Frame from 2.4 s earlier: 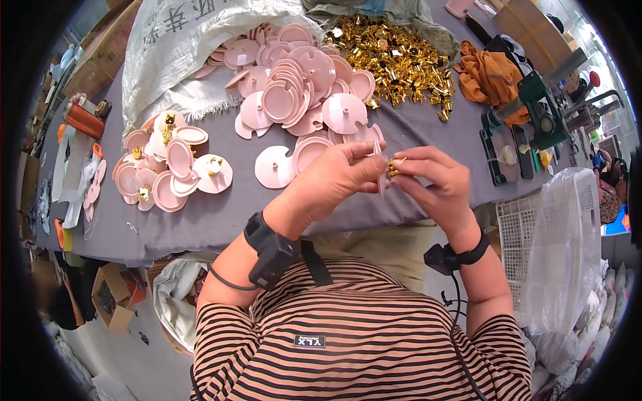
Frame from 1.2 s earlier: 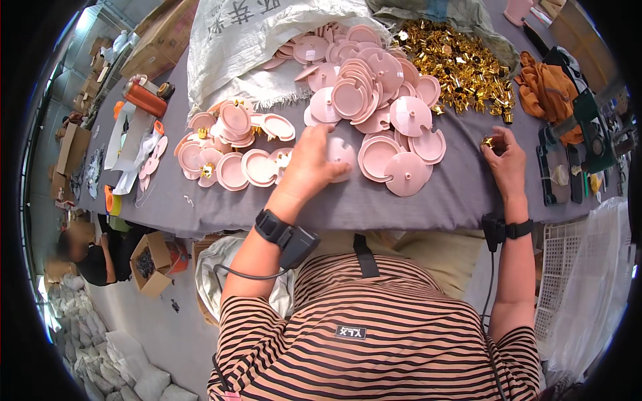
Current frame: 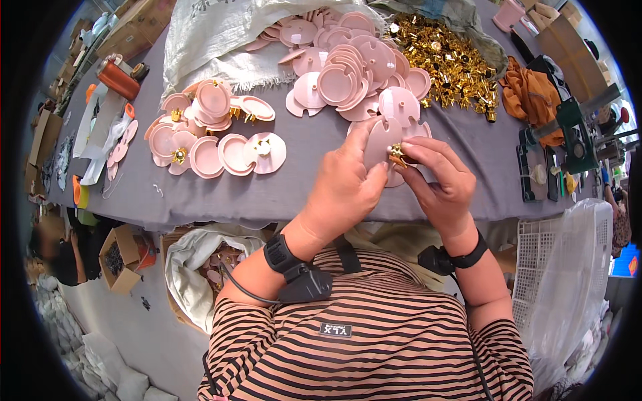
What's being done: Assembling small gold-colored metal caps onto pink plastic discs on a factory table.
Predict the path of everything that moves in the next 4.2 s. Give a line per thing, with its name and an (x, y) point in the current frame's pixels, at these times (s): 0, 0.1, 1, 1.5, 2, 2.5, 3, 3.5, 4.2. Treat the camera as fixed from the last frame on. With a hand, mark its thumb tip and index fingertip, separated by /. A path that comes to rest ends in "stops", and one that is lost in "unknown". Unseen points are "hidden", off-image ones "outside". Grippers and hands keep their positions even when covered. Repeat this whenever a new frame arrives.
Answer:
pink plastic disc: (335, 85) (335, 85) (335, 85) (345, 89) (413, 123) (410, 142) (316, 117) hidden hidden
gold metal cap: hidden hidden hidden (468, 121) (434, 130) (424, 149) (335, 121) hidden hidden
pink plastic disc: hidden hidden hidden hidden (338, 84) (338, 84) (338, 84) (338, 84) (344, 106)
left hand: (387, 161)/(380, 118) (383, 166)/(379, 121) (289, 118)/(291, 96) (356, 115)/(345, 69) (413, 147)/(411, 92) (410, 171)/(415, 112) (323, 148)/(317, 93) (257, 96)/(253, 65) (336, 72)/(341, 61)
right hand: (409, 164)/(412, 146) (402, 164)/(404, 149) (475, 114)/(474, 101) (465, 123)/(467, 113) (441, 141)/(447, 120) (433, 156)/(426, 139) (383, 156)/(383, 131) (476, 121)/(478, 112) (473, 121)/(475, 108)

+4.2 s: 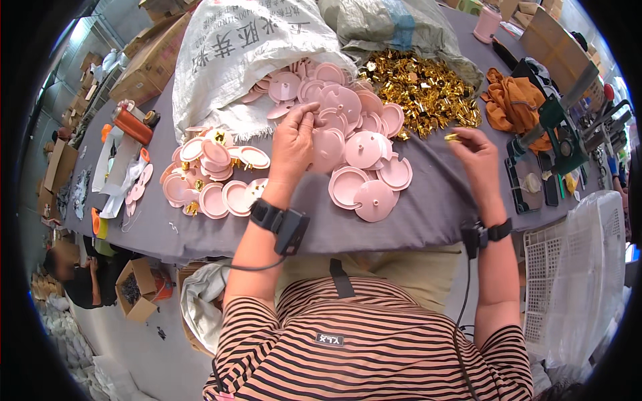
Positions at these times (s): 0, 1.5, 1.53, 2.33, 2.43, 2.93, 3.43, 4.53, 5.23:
pink plastic disc: (325, 150) (380, 154) (383, 155) (367, 163) (347, 169) (168, 159) hidden hidden hidden
gold metal cap: (452, 137) (394, 168) (396, 168) (377, 172) (358, 176) (169, 156) hidden hidden hidden
pink plastic disc: hidden (309, 191) (309, 191) (309, 191) (309, 191) (309, 191) (321, 189) (407, 181) (243, 179)
left hand: (319, 119)/(323, 108) (379, 160)/(389, 149) (381, 162)/(390, 150) (369, 184)/(371, 153) (350, 186)/(352, 156) (157, 150)/(154, 143) (315, 212)/(316, 180) (400, 171)/(414, 168) (265, 190)/(250, 163)
right hand: (452, 144)/(454, 131) (396, 175)/(403, 159) (398, 176)/(406, 160) (385, 173)/(381, 164) (369, 175)/(363, 168) (309, 350)/(336, 353) (458, 173)/(462, 166) (420, 205)/(418, 187) (439, 128)/(439, 115)

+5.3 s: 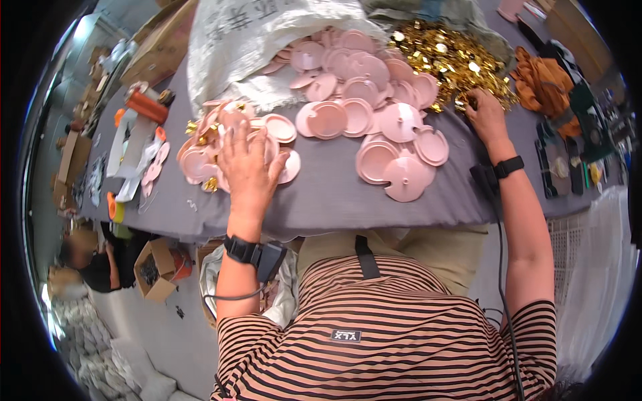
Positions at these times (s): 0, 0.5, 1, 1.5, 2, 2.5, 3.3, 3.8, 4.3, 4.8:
pink plastic disc: (379, 161) (378, 152) (371, 103) (412, 95) (412, 141) (284, 150) stops
gold metal cap: hidden (481, 120) (459, 102) (426, 110) (419, 156) (369, 149) (292, 143) stops
pink plastic disc: hidden hidden (379, 151) (379, 151) (379, 151) (379, 151) (401, 129) (403, 138) (302, 162) (298, 166)
gold metal cap: hidden hidden hidden hidden hidden hidden (422, 142) (414, 147) (307, 169) (302, 171)
left hand: (285, 156)/(269, 131) (372, 169)/(378, 138) (371, 110)/(373, 109) (417, 111)/(415, 101) (397, 157)/(405, 143) (328, 152)/(322, 126) (414, 134)/(398, 105) (404, 150)/(405, 125) (296, 155)/(302, 134) (334, 142)/(334, 111)
right hand: (471, 104)/(472, 92) (484, 122)/(483, 109) (458, 101)/(460, 93) (436, 110)/(430, 97) (415, 153)/(408, 150) (456, 126)/(448, 108) (423, 152)/(426, 129) (416, 157)/(419, 138) (450, 149)/(452, 138) (471, 112)/(470, 102)

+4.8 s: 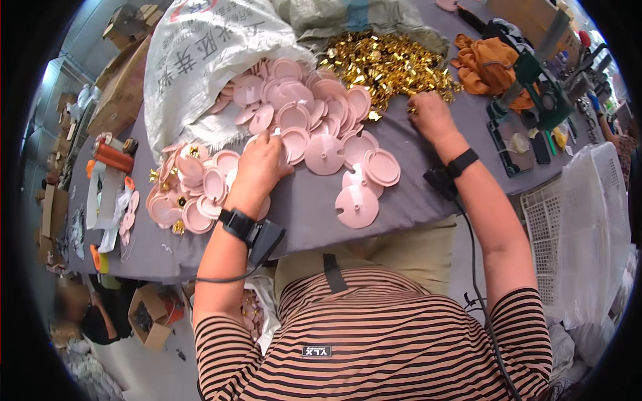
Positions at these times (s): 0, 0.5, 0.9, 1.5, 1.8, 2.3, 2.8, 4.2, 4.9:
pink plastic disc: (267, 148) (364, 155) (373, 169) (354, 182) hidden hidden hidden hidden hidden
gold metal cap: (413, 110) (396, 145) (388, 171) (375, 178) hidden hidden hidden hidden hidden
pink plastic disc: (356, 207) (356, 207) (356, 207) (356, 207) (356, 207) (356, 207) (363, 178) (377, 149) (191, 147)
gold metal cap: hidden hidden hidden hidden hidden hidden hidden (387, 148) (193, 143)
left hand: (286, 168)/(282, 138) (342, 127)/(366, 126) (362, 140)/(388, 145) (366, 187)/(354, 154) (197, 172)/(184, 154) (347, 224)/(345, 192) (364, 198)/(362, 159) (384, 152)/(389, 142) (198, 148)/(184, 134)
right hand: (417, 112)/(414, 103) (403, 156)/(404, 136) (395, 180)/(394, 162) (364, 190)/(368, 171) (369, 175)/(365, 156) (399, 149)/(397, 141) (391, 101)/(383, 86) (393, 166)/(396, 158) (397, 166)/(398, 157)

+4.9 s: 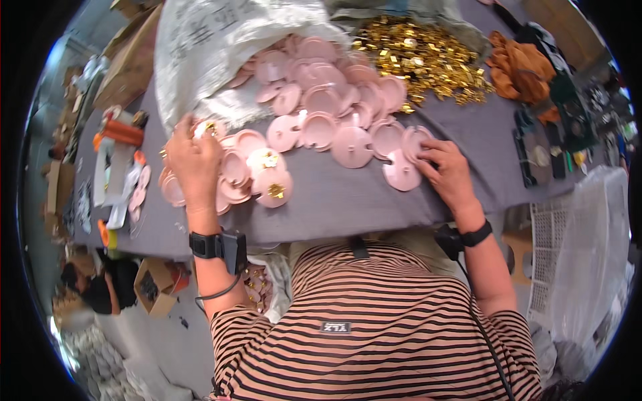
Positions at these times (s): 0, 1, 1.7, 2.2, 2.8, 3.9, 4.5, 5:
pink plastic disc: hidden (415, 118) (422, 137) (204, 150) (193, 170) stops
gold metal cap: hidden (434, 129) (433, 148) (220, 149) (190, 170) stops
pink plastic disc: (318, 130) (318, 130) (318, 130) (318, 130) (351, 133) (428, 133) (319, 134) (180, 153)
gold metal cap: hidden hidden hidden hidden (422, 100) (433, 151) (341, 147) (172, 150)
pink plastic disc: (352, 146) (352, 146) (352, 146) (352, 146) (368, 181) (384, 211) stops
left hand: (216, 132)/(200, 117) (415, 130)/(415, 122) (419, 155)/(421, 142) (213, 143)/(211, 130) (345, 144)/(363, 124) (412, 130)/(423, 127) (327, 132)/(329, 115) (230, 157)/(218, 140)
right hand: (422, 163)/(424, 154) (428, 138)/(433, 126) (433, 151)/(438, 139) (423, 142)/(422, 130) (427, 107)/(419, 91) (428, 153)/(428, 137) (398, 164)/(393, 146) (448, 155)/(444, 145)

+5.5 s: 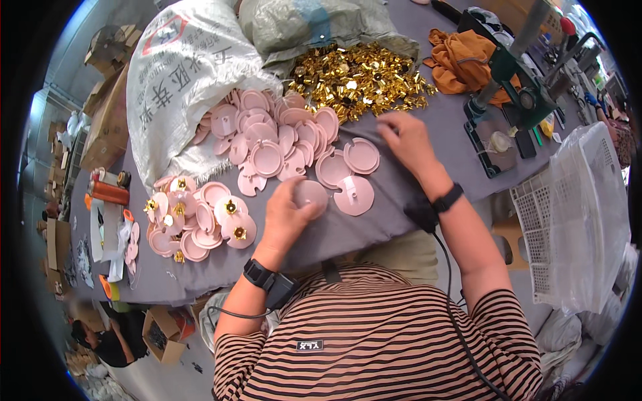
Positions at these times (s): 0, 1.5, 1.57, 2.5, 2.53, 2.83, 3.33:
pink plastic disc: (310, 198) (347, 150) (344, 147) (265, 205) stops
gold metal cap: hidden (366, 156) (363, 155) (269, 209) (269, 208) (262, 202) (262, 202)
pink plastic disc: (334, 168) (334, 168) (334, 168) (334, 168) (334, 168) (334, 165) (347, 149)
gold metal cap: hidden hidden hidden (391, 104) (391, 104) (396, 113) (361, 158)
left hand: (322, 210)/(307, 178) (356, 157)/(354, 135) (352, 157)/(351, 135) (268, 200)/(269, 185) (273, 195)/(275, 179) (337, 176)/(347, 164) (351, 157)/(353, 151)
right hand: (378, 141)/(376, 127) (370, 157)/(366, 143) (367, 161)/(364, 143) (393, 119)/(388, 109) (393, 120)/(389, 109) (398, 117)/(396, 104) (367, 162)/(364, 148)

